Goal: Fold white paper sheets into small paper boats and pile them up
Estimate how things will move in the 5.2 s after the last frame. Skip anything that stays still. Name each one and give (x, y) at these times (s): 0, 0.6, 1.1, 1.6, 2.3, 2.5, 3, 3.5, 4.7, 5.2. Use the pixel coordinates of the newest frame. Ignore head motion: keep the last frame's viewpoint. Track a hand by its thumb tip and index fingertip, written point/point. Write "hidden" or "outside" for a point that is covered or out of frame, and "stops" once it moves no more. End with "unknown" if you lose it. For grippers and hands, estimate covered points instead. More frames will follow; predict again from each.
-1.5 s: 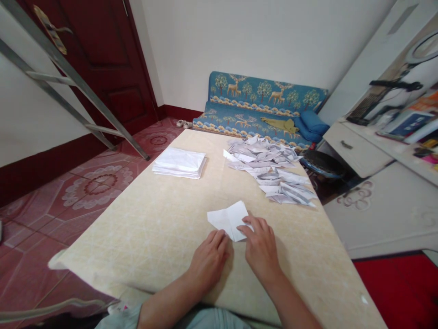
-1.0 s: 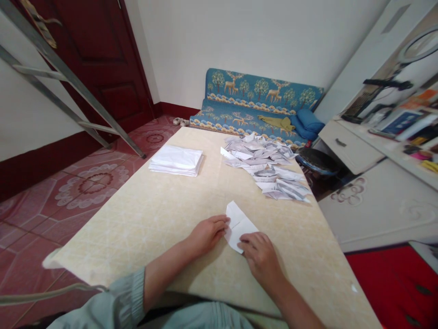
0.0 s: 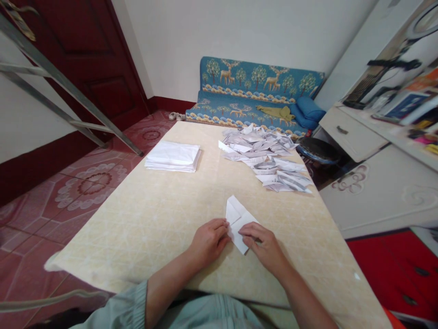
folded white paper sheet: (240, 223) (242, 240) (237, 247) (234, 237) (239, 240) (240, 241) (240, 241) (239, 240) (241, 235) (240, 235)
left hand: (228, 238)/(231, 236) (226, 237)/(235, 235) (230, 236)/(237, 232) (225, 228)/(223, 212) (228, 222)/(233, 221) (229, 225)/(236, 227) (233, 231)/(236, 231) (235, 238)/(236, 236) (237, 246)/(245, 238) (238, 243)/(244, 240)
right hand: (243, 236)/(238, 234) (235, 216)/(226, 207) (243, 226)/(244, 223) (244, 225)/(246, 227) (245, 218)/(245, 220) (245, 218)/(245, 220) (246, 219)/(245, 221) (246, 222)/(245, 225) (248, 230)/(242, 221) (247, 230)/(241, 220)

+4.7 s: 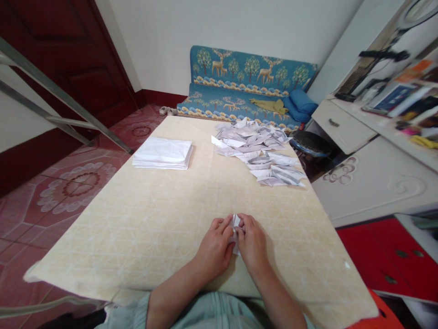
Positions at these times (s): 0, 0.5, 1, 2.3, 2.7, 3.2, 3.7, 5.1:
folded white paper sheet: (235, 233) (235, 232) (234, 233) (227, 230) (233, 239) stops
left hand: (231, 244)/(239, 236) (232, 241)/(239, 237) (232, 243)/(239, 233) (232, 261)/(240, 243) (228, 268)/(235, 237) (217, 229)/(222, 231) (217, 239)/(223, 241) (214, 244)/(219, 241)
right hand: (242, 227)/(237, 218) (242, 227)/(236, 217) (241, 227)/(234, 218) (235, 221)/(239, 209) (236, 221)/(238, 212) (231, 224)/(235, 214) (242, 237)/(241, 239) (250, 259)/(249, 250)

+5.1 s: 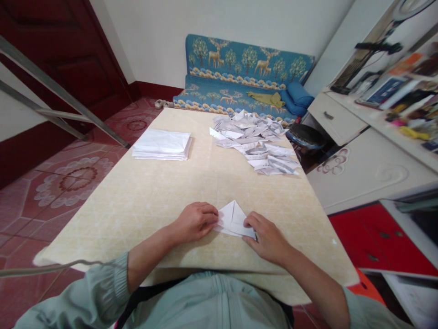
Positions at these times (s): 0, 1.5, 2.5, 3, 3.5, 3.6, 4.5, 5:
folded white paper sheet: (233, 221) (232, 221) (239, 209) (228, 221) (229, 220) (230, 220) (228, 226) (228, 225)
left hand: (215, 225)/(220, 224) (218, 214)/(218, 204) (217, 201)/(222, 204) (209, 213)/(214, 219) (221, 216)/(223, 203) (220, 217)/(224, 203) (221, 212)/(221, 218) (217, 216)/(220, 221)
right hand: (248, 238)/(247, 230) (245, 222)/(249, 218) (259, 212)/(252, 210) (250, 222)/(241, 224) (240, 219)/(241, 211) (240, 219)/(240, 209) (238, 217)/(236, 221) (239, 220)/(235, 222)

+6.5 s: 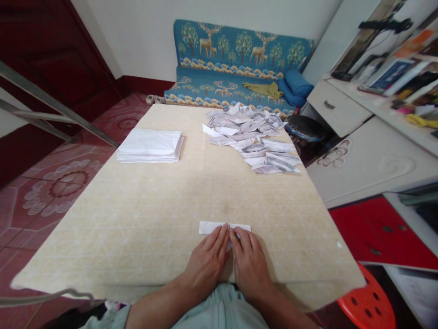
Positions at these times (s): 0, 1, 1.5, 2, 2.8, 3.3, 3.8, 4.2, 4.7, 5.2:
folded white paper sheet: (226, 230) (226, 236) (226, 236) (224, 242) (225, 248) (227, 254) (224, 221) (220, 217) (213, 235) (218, 237)
left hand: (226, 252)/(232, 234) (216, 253)/(218, 231) (212, 227)/(211, 219) (225, 234)/(223, 235) (199, 236)/(205, 240) (199, 238)/(196, 247) (190, 211)/(192, 214) (215, 223)/(223, 225) (204, 212)/(196, 230) (199, 222)/(202, 206)
right hand: (238, 250)/(229, 232) (233, 258)/(241, 229) (242, 230)/(242, 221) (235, 234)/(236, 237) (249, 238)/(244, 242) (249, 240)/(249, 244) (257, 226)/(255, 228) (242, 241)/(239, 249) (225, 266)/(226, 282) (246, 247)/(248, 254)

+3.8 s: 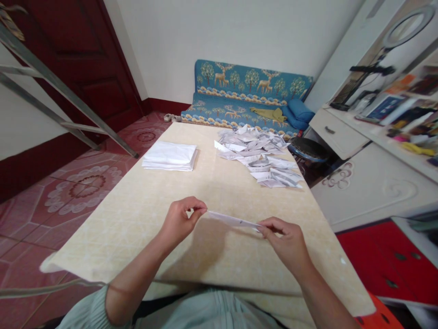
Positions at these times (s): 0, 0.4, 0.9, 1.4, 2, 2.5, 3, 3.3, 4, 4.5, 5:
folded white paper sheet: (233, 221) (230, 217) (222, 233) (228, 233) (226, 243) (236, 241) (226, 245) (228, 240) (235, 244) (237, 248) (229, 241)
left hand: (205, 210)/(205, 213) (226, 220)/(231, 226) (215, 213)/(208, 228) (213, 217)/(214, 207) (225, 223)/(223, 224) (236, 227)/(231, 205) (222, 229)/(231, 207) (216, 235)/(226, 207) (229, 254)/(233, 258) (231, 261)/(231, 262) (229, 246)/(227, 248)
right hand: (261, 228)/(259, 230) (248, 239)/(246, 245) (233, 259)/(233, 272) (251, 243)/(253, 252) (235, 239)/(236, 250) (235, 232)/(239, 239) (233, 234)/(233, 242) (237, 230)/(241, 240) (241, 239)/(241, 241) (237, 235)/(236, 238) (243, 223)/(239, 221)

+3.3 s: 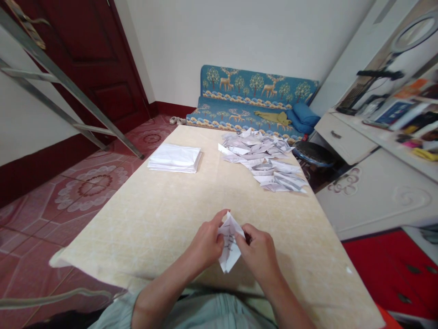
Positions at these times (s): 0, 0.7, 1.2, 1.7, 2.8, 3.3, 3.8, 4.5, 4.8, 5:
folded white paper sheet: (230, 242) (237, 247) (239, 251) (231, 244) (232, 242) (229, 229) (233, 217) (226, 239) (227, 245) (226, 245)
left hand: (219, 237)/(229, 210) (231, 257)/(235, 261) (233, 264)/(233, 265) (231, 249)/(229, 250) (231, 236)/(229, 237) (230, 240)/(238, 238) (224, 235)/(227, 227) (224, 230)/(218, 217) (224, 234)/(218, 231) (224, 239)/(222, 240)
right hand: (239, 233)/(243, 243) (243, 242)/(243, 244) (239, 238)/(238, 241) (245, 226)/(241, 223) (238, 233)/(241, 239) (239, 241)/(234, 237) (244, 240)/(236, 243) (241, 262)/(229, 259) (240, 265)/(231, 262) (239, 267)/(229, 265)

